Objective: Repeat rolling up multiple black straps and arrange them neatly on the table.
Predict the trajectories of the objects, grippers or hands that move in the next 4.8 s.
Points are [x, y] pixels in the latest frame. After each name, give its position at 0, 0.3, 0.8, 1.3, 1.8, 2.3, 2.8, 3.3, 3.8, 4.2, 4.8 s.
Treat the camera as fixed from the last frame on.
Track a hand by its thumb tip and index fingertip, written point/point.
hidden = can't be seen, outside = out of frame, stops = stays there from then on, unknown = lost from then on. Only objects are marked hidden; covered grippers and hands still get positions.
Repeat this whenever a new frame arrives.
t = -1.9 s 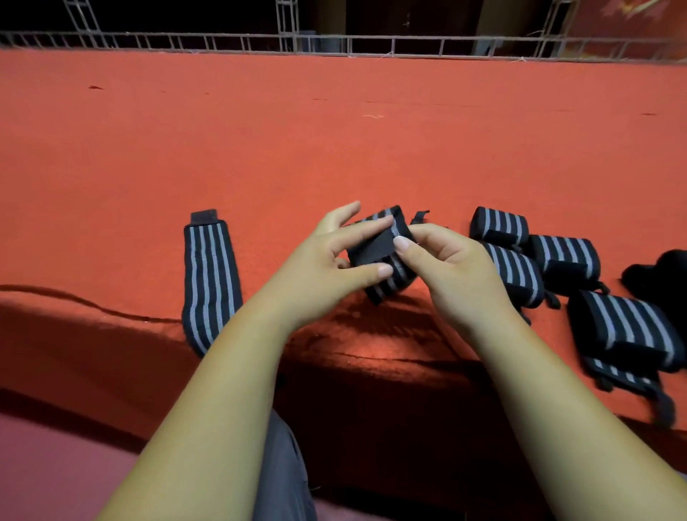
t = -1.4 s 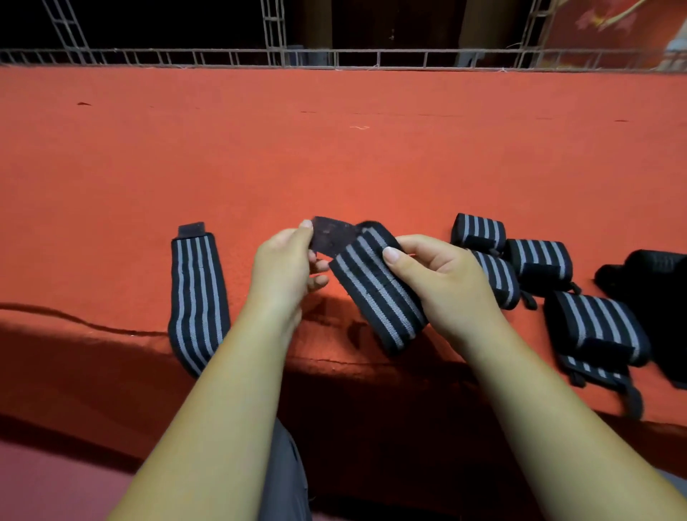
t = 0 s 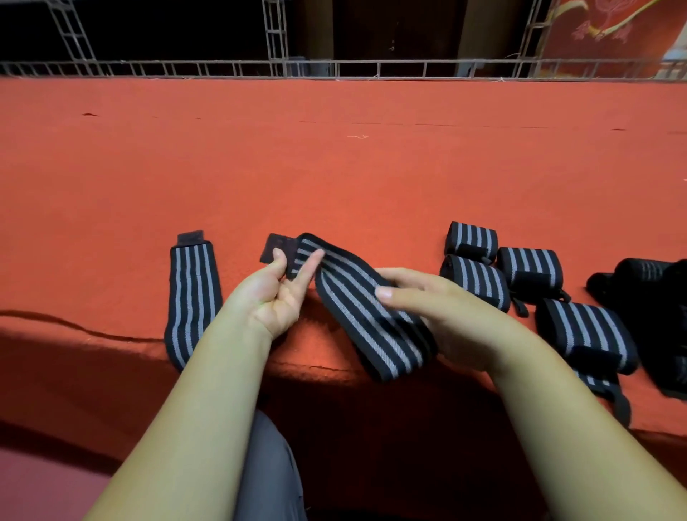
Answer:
black strap with grey stripes: [365, 306] [369, 265] [330, 286] [262, 308] [199, 304] [207, 315] [203, 308] [220, 267] [414, 318] [425, 345] [432, 342]
black strap with grey stripes: [193, 299] [193, 299] [193, 299] [193, 299] [193, 299] [175, 300] [162, 301] [83, 327] [226, 371] [302, 395] [379, 418]
left hand: [289, 249]/[301, 249] [266, 224]/[278, 234] [245, 220]/[261, 223] [188, 229]/[209, 241] [141, 203]/[150, 201] [184, 238]/[186, 241] [191, 242]/[182, 237] [238, 178]/[242, 162] [370, 239]/[399, 207] [396, 268]/[411, 243] [426, 257]/[442, 240]
right hand: [374, 296]/[359, 285] [380, 283]/[365, 247] [352, 311]/[359, 259] [287, 308]/[279, 289] [228, 310]/[216, 293] [222, 324]/[207, 328] [225, 312]/[215, 315] [287, 187]/[281, 169] [454, 201]/[438, 211] [471, 255]/[451, 269] [476, 251]/[464, 257]

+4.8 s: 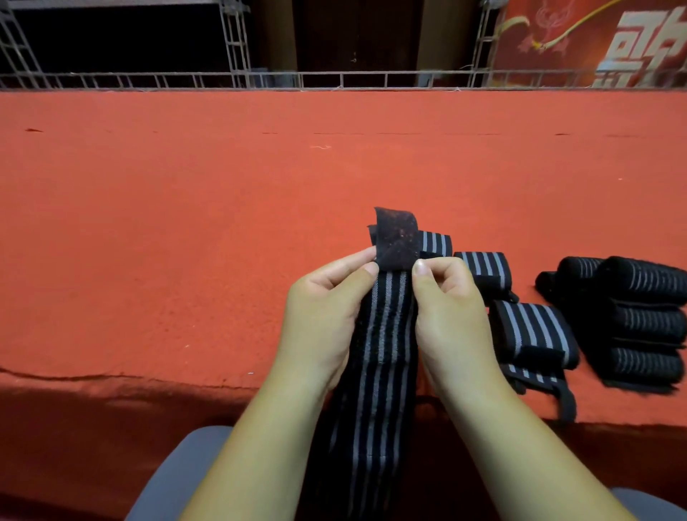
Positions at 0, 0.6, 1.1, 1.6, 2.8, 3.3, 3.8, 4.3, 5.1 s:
black strap with grey stripes: [383, 354] [376, 355] [374, 353] [373, 339] [371, 356] [372, 375] [365, 363] [367, 341] [371, 335]
left hand: [372, 270]/[386, 252] [349, 269]/[357, 251] [354, 275]/[363, 262] [355, 256]/[367, 254] [356, 287]/[360, 271] [345, 304]/[357, 290] [353, 307]/[354, 287] [354, 311]/[354, 291] [325, 294]/[341, 282]
right hand: [421, 261]/[411, 267] [406, 271]/[407, 271] [406, 278]/[388, 262] [395, 271]/[382, 280] [393, 289]/[382, 268] [385, 294]/[383, 289] [372, 309]/[360, 314] [374, 307]/[360, 306] [371, 324]/[365, 302]

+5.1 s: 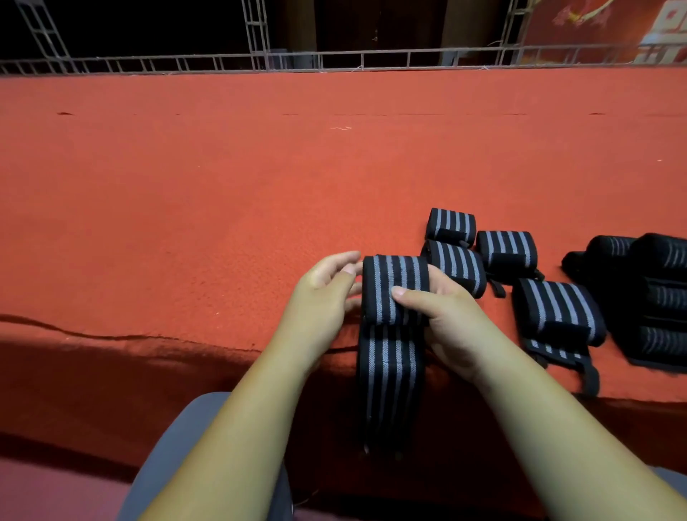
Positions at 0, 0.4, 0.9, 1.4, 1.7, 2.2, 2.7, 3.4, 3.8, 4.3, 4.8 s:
black strap with grey stripes: [394, 306] [398, 291] [365, 268] [400, 296] [392, 290] [371, 269] [387, 286] [371, 282] stops
rolled strap with wide grey stripes: [456, 267] [456, 267] [456, 267] [456, 267] [456, 267] [456, 267] [456, 267] [436, 272] [435, 271] [423, 260] [432, 264]
left hand: [350, 266]/[365, 254] [382, 281]/[372, 253] [352, 268]/[361, 248] [358, 295]/[384, 260] [372, 272]/[391, 260] [360, 274]/[351, 233] [355, 294]/[364, 253] [364, 277]/[369, 268] [371, 281]/[373, 270] [374, 279]/[370, 256] [378, 282]/[372, 275]
right hand: [394, 295]/[388, 275] [395, 295]/[399, 251] [394, 258]/[375, 278] [412, 265]/[382, 278] [405, 291]/[384, 266] [393, 261]/[373, 277] [412, 271]/[381, 276] [468, 249]/[462, 246] [436, 266]/[466, 275] [416, 277]/[434, 260] [427, 277]/[449, 263]

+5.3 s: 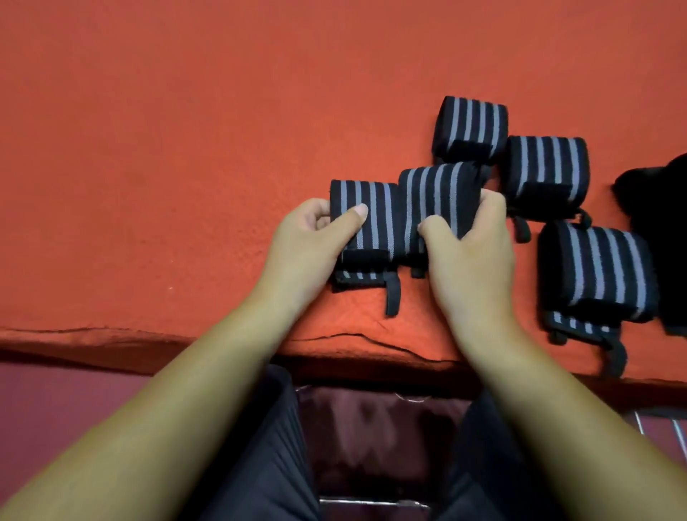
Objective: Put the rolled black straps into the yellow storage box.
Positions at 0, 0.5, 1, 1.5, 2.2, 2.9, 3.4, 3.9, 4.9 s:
black strap with grey stripes: [365, 223] [359, 220] outside outside outside outside stops
rolled strap with wide grey stripes: [438, 207] [441, 204] outside outside outside outside stops
rolled strap with wide grey stripes: [545, 175] [545, 175] [545, 175] [545, 175] [545, 175] [545, 175] [545, 175] [545, 175] [564, 162]
left hand: [361, 212]/[356, 229] [356, 208]/[351, 198] outside unknown
right hand: [434, 219]/[456, 198] [443, 183]/[463, 186] outside unknown

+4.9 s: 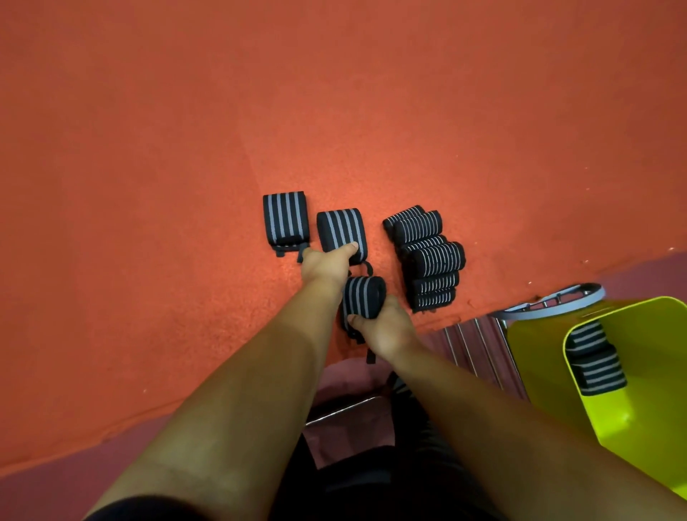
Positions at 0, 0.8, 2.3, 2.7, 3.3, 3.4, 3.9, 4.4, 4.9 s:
rolled strap with wide grey stripes: [364, 299] [424, 311] [621, 371] stops
rolled strap with wide grey stripes: [342, 234] [375, 210] [591, 328] [603, 332] stops
rolled strap with wide grey stripes: [286, 219] [286, 219] [286, 219] [286, 219] [286, 219] [286, 219] [286, 219] [297, 224] [336, 225]
left hand: [357, 242]/[332, 251] [389, 225]/[380, 221] [579, 339]/[573, 335] [610, 349]/[592, 349] [521, 287]/[528, 299] [469, 265]/[478, 275] [271, 228]/[276, 214] [285, 233]/[283, 205] [330, 247]/[330, 213]
right hand: [350, 318]/[371, 304] [418, 320]/[416, 308] [614, 386]/[610, 388] [598, 397]/[594, 414] [558, 294]/[544, 299] [509, 271]/[500, 276] [353, 258]/[345, 265] [343, 262]/[337, 266] [344, 242]/[364, 202]

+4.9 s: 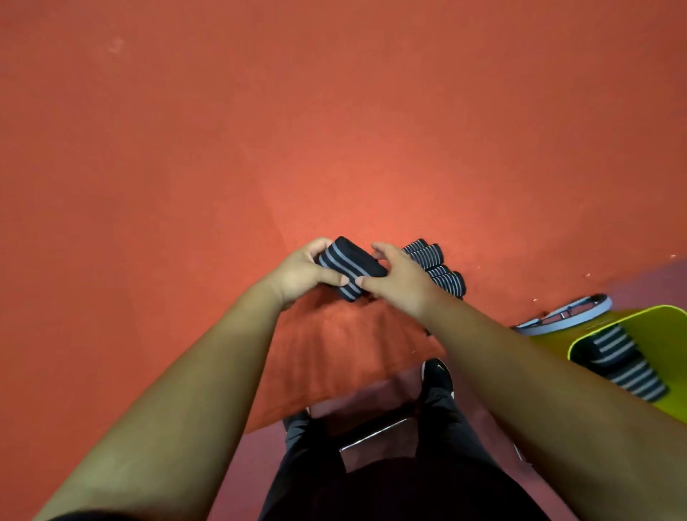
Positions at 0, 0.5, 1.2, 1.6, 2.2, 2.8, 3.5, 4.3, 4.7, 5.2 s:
rolled strap with wide grey stripes: [350, 267] [591, 290] [587, 373] [577, 368] [593, 378] stops
rolled black strap with thin stripes: [449, 284] [449, 284] [449, 284] [449, 284] [449, 286] [435, 283] [426, 279] [623, 360] outside outside
rolled black strap with thin stripes: [450, 308] [450, 308] [450, 308] [450, 308] [450, 308] [446, 307] [443, 312] [678, 410] outside outside
left hand: [346, 287]/[344, 257] [577, 304]/[577, 274] [600, 338]/[615, 342] [538, 329]/[555, 335] [436, 305]/[437, 275] [423, 300]/[429, 272] [425, 307]/[434, 274] [622, 361]/[633, 347] outside outside
right hand: [357, 281]/[373, 243] [599, 312]/[598, 296] [591, 394]/[594, 381] [600, 378]/[593, 380] [480, 321]/[477, 307] [437, 317]/[455, 305] [433, 322]/[447, 314] [667, 410]/outside outside outside

